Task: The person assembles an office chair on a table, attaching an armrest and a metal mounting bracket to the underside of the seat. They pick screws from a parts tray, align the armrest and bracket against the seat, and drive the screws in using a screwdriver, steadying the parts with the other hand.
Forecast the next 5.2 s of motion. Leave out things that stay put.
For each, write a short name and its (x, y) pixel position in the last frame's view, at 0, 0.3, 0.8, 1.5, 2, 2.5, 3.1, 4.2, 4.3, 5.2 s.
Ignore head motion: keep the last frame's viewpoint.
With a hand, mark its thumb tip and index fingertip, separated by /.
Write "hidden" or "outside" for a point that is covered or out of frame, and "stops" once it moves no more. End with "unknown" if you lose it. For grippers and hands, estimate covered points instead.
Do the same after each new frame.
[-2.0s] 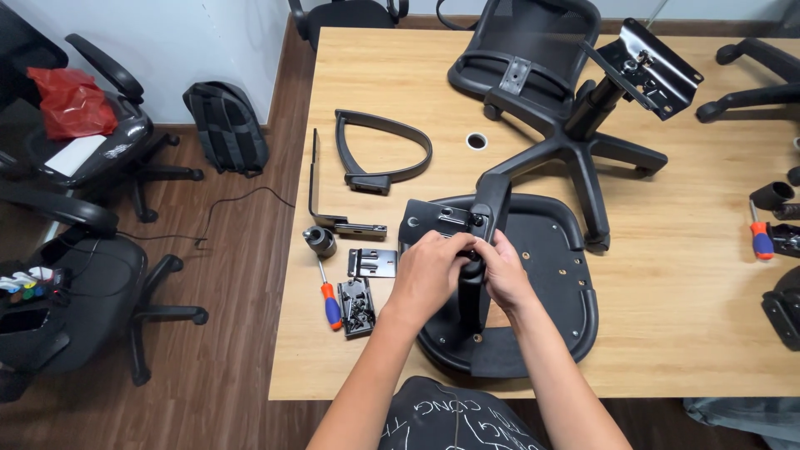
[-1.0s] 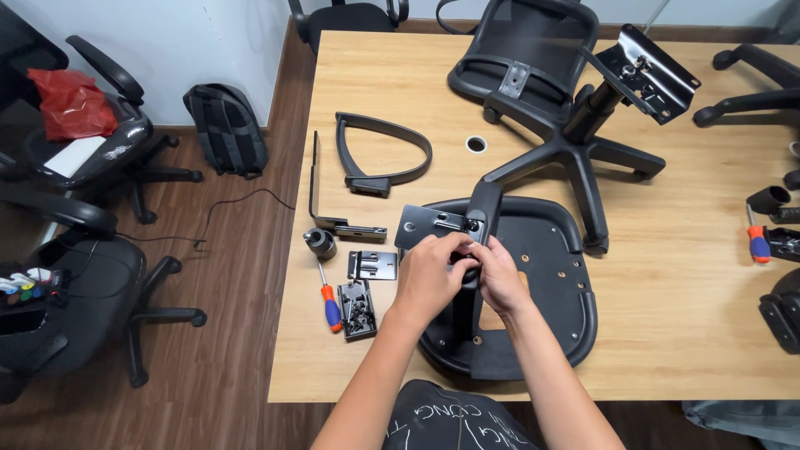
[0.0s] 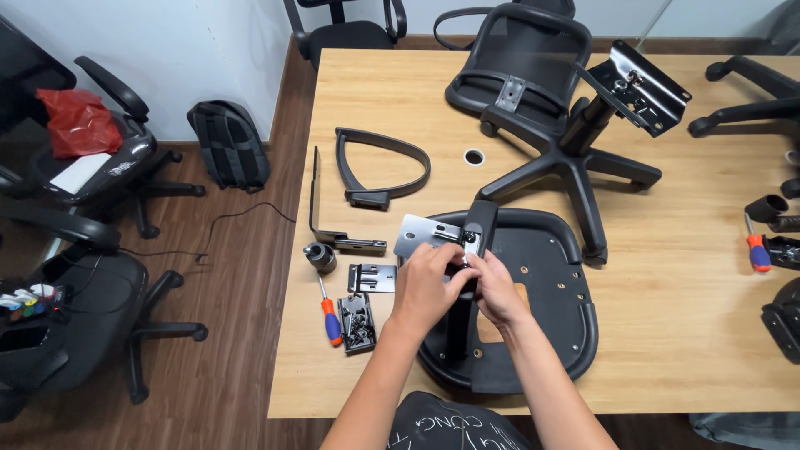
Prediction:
orange and blue screwdriver: (330, 316) (330, 316) (330, 316) (332, 315) (332, 315) (293, 295) (356, 261) (395, 243) (399, 244) (415, 233)
left hand: (475, 271)/(461, 257) (467, 269)/(461, 260) (466, 268)/(462, 261) (353, 255)/(349, 262) (343, 316)/(337, 328) (298, 295)/(295, 302) (362, 257)/(351, 250) (402, 228)/(383, 222) (412, 238)/(396, 220) (444, 239)/(415, 198)
right hand: (471, 254)/(461, 248) (471, 252)/(462, 251) (470, 250)/(460, 249) (462, 255)/(455, 250) (464, 254)/(454, 251) (470, 249)/(460, 247) (459, 254)/(453, 248) (458, 262)/(455, 253) stops

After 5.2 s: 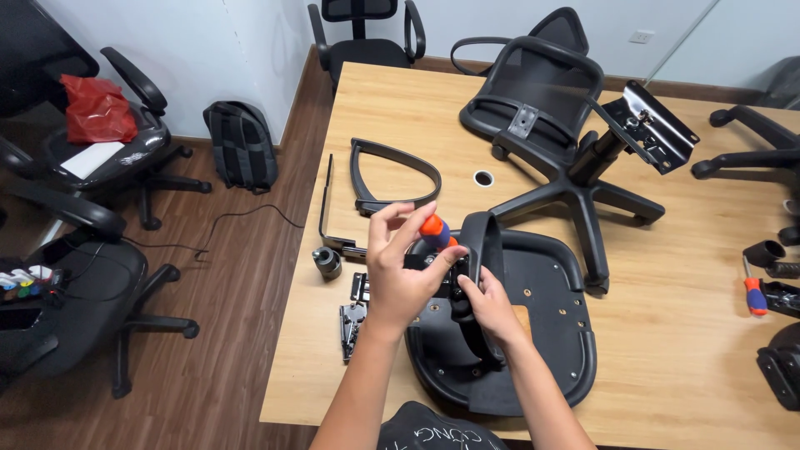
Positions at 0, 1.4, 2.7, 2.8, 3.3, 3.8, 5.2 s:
orange and blue screwdriver: (441, 235) (446, 229) (455, 228) (452, 227) (437, 227) (428, 243) (426, 264)
left hand: (459, 246)/(435, 204) (435, 236)/(428, 194) (443, 235)/(451, 199) (469, 238)/(451, 202) (441, 220)/(430, 200) (430, 207)/(426, 237) (414, 220)/(416, 250)
right hand: (461, 278)/(457, 267) (471, 271)/(464, 268) (467, 273)/(460, 269) (467, 274)/(460, 268) (463, 275)/(457, 270) (460, 279)/(455, 269) (472, 261)/(460, 259)

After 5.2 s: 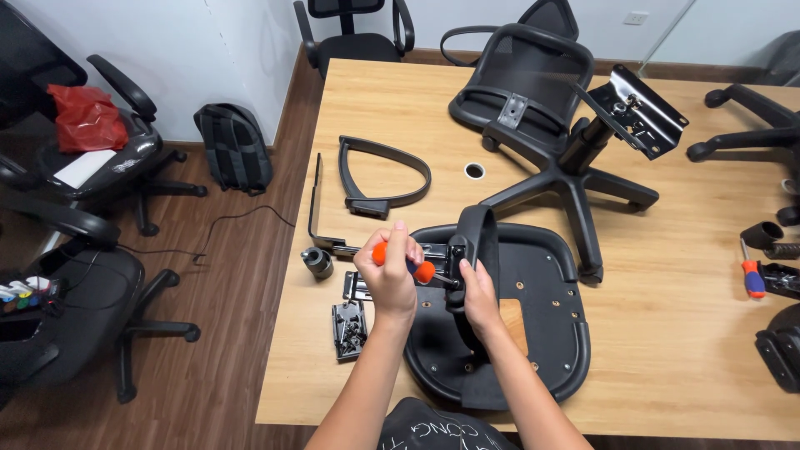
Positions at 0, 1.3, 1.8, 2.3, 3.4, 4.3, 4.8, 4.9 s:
orange and blue screwdriver: (412, 266) (438, 244) (443, 241) stops
left hand: (398, 223)/(402, 253) (429, 245)/(430, 205) (440, 241)/(440, 198) (447, 246)/(439, 197) (437, 243)/(443, 203) (434, 240)/(441, 204) (439, 235)/(438, 198) (460, 246)/(442, 202)

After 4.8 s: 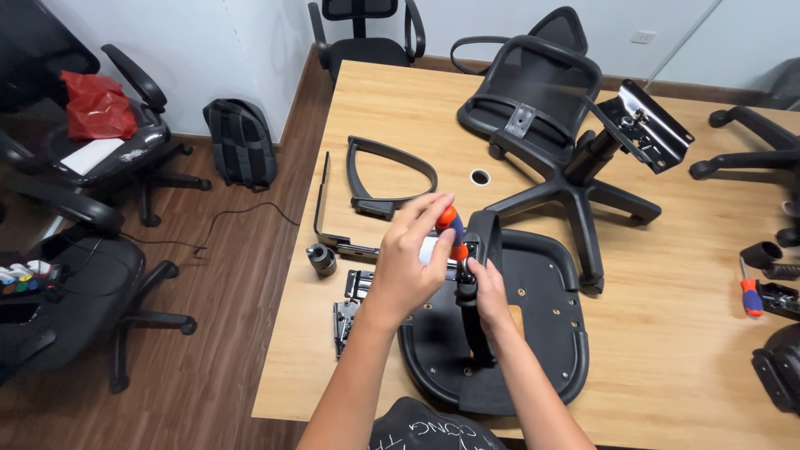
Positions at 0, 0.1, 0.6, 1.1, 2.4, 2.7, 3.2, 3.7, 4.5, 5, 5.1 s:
orange and blue screwdriver: (455, 235) (455, 235) (451, 239) (454, 238) (457, 234) (455, 235) (455, 235) (449, 234) (438, 247) (447, 256) (448, 253)
left hand: (447, 232)/(449, 195) (467, 244)/(452, 199) (460, 235)/(453, 209) (467, 239)/(453, 204) (474, 245)/(460, 205) (444, 232)/(454, 201) (447, 236)/(447, 194) (448, 233)/(441, 192) (443, 207)/(434, 222) (465, 239)/(454, 266) (460, 242)/(449, 260)

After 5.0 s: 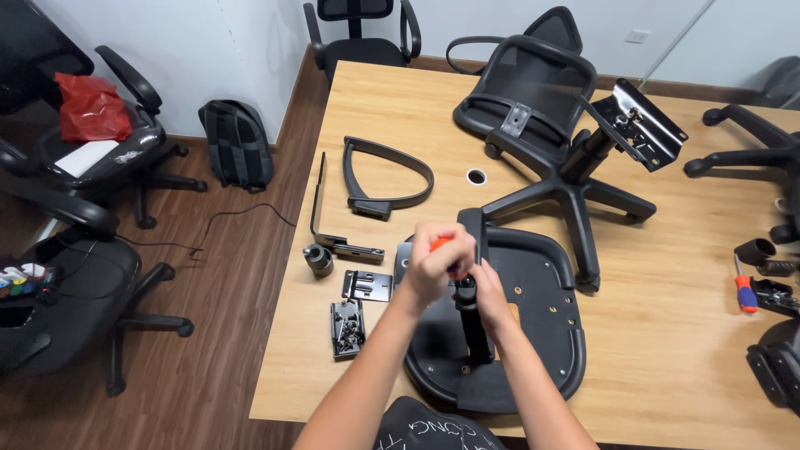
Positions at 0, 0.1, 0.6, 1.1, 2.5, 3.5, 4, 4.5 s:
black loop armrest with metal bracket: (469, 279) (467, 278) (463, 278) (463, 276) (462, 272) (458, 263) (478, 262) (479, 258)
orange and blue screwdriver: (448, 255) (449, 252) (429, 249) (425, 232) (417, 247) (390, 233) (385, 230) (382, 230)
left hand: (466, 239)/(455, 265) (461, 241)/(450, 259) (422, 201)/(431, 237) (410, 185)/(425, 207) (426, 212)/(420, 240) (375, 195)/(380, 220) (358, 188)/(369, 210) (360, 187)/(364, 208)
right hand: (469, 262)/(461, 263) (468, 264)/(460, 266) (460, 264)/(452, 265) (459, 258)/(450, 262) (456, 253)/(448, 261) (448, 258)/(439, 253) (446, 259)/(453, 255) (449, 255)/(457, 249)

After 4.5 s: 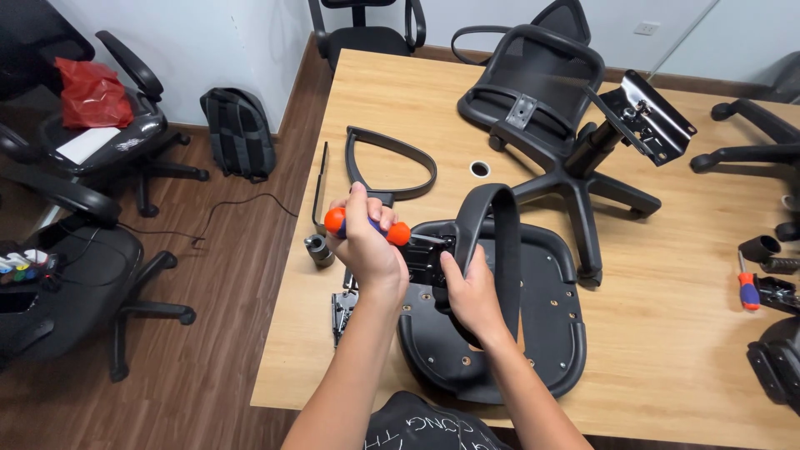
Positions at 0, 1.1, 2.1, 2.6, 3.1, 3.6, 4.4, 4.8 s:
black loop armrest with metal bracket: (475, 257) (471, 245) (442, 142) (449, 147) (463, 151) (467, 152) (477, 160) (477, 160)
orange and blue screwdriver: (376, 229) (291, 243) (349, 187) (356, 182) (360, 185) (357, 188) (324, 193) (321, 192)
left hand: (354, 185)/(358, 206) (256, 214)/(263, 228) (326, 166)/(335, 174) (338, 162)/(344, 172) (345, 165)/(351, 174) (341, 168)/(348, 177) (305, 177)/(313, 185) (300, 177)/(307, 186)
right hand: (445, 254)/(453, 248) (449, 248)/(454, 236) (444, 171)/(440, 150) (451, 177)/(448, 158) (461, 184)/(460, 164) (462, 186)/(463, 165) (406, 204)/(395, 191) (398, 199)/(393, 193)

